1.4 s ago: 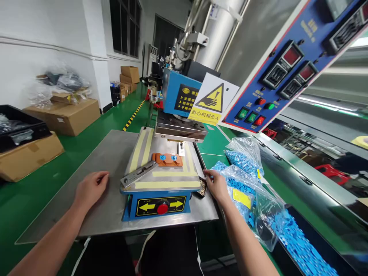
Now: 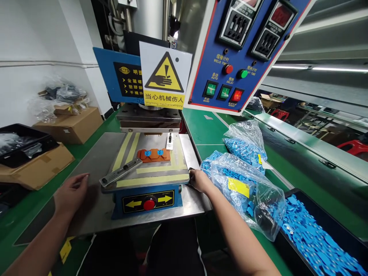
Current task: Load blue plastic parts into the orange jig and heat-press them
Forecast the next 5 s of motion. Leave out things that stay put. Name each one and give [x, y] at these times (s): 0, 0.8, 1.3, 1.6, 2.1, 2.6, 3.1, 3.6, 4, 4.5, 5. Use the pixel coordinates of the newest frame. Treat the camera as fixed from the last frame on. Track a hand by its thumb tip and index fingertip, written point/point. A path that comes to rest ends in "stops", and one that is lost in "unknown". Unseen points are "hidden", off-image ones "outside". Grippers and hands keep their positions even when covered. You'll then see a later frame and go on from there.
left hand: [88, 179]/[89, 177] [131, 184]/[137, 179] [175, 175]/[180, 174] [192, 166]/[198, 162] [192, 166]/[197, 167] [186, 171]/[182, 171] [154, 170]/[151, 170] [144, 155]/[148, 155] [148, 152]/[151, 154] [145, 154]/[151, 157] [142, 153]/[150, 152]
right hand: [192, 179]/[190, 179] [190, 180]/[187, 178] [197, 165]/[195, 164] [197, 165]/[196, 163] [197, 167]/[198, 162] [198, 162]/[200, 159] [198, 163]/[201, 160] [198, 163]/[200, 160] [196, 163]/[199, 160] [189, 161]/[192, 159] [161, 151]/[165, 150]

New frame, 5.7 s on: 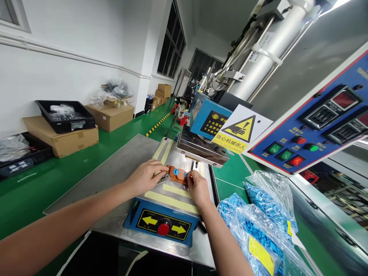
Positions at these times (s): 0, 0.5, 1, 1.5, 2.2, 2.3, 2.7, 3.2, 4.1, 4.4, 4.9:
left hand: [164, 172]/[170, 172] [164, 174]/[170, 173] [169, 180]/[174, 180] [198, 208]/[202, 207] [214, 220]/[214, 221] [212, 218]/[212, 221] [174, 174]/[173, 177] [178, 169]/[179, 172] [176, 168]/[179, 173] [172, 168]/[176, 174] [175, 165]/[178, 171]
right hand: [190, 178]/[187, 180] [189, 180]/[184, 182] [191, 182]/[187, 181] [213, 190]/[208, 191] [230, 207]/[216, 196] [231, 207]/[217, 196] [210, 212]/[206, 212] [206, 217]/[199, 215] [206, 217]/[201, 215] [209, 206]/[207, 208] [215, 196]/[213, 194]

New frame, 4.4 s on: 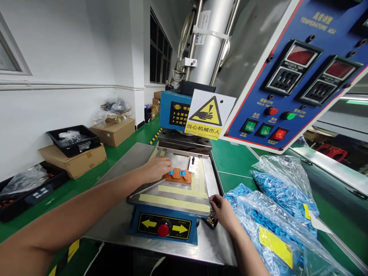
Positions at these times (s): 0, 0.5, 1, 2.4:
left hand: [165, 168]/[170, 173] [166, 165]/[171, 170] [122, 178]/[126, 177] [123, 178]/[128, 177]
right hand: [211, 201]/[209, 203] [208, 188]/[208, 187] [188, 171]/[191, 169] [184, 172]/[181, 169]

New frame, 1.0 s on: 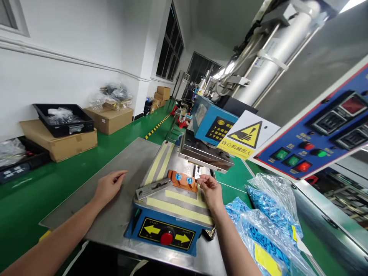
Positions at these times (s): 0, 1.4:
right hand: [198, 180]/[200, 178] [194, 180]/[190, 176]

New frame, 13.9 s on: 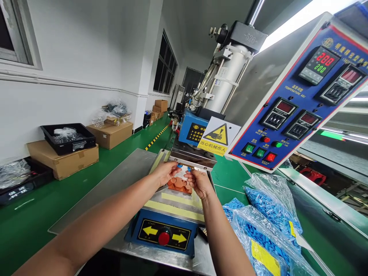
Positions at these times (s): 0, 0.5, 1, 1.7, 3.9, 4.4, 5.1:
small blue plastic part: [179, 166] [179, 166] [182, 186] outside hidden hidden hidden
small blue plastic part: [189, 169] [193, 172] [196, 188] outside hidden hidden hidden
left hand: [181, 163]/[177, 163] [180, 164]/[177, 162] [185, 182]/[182, 183] outside outside outside outside
right hand: [191, 170]/[188, 171] [192, 173]/[191, 177] [195, 186]/[194, 191] outside [282, 255]/[285, 255] [277, 250]/[277, 248] [279, 242]/[271, 246]

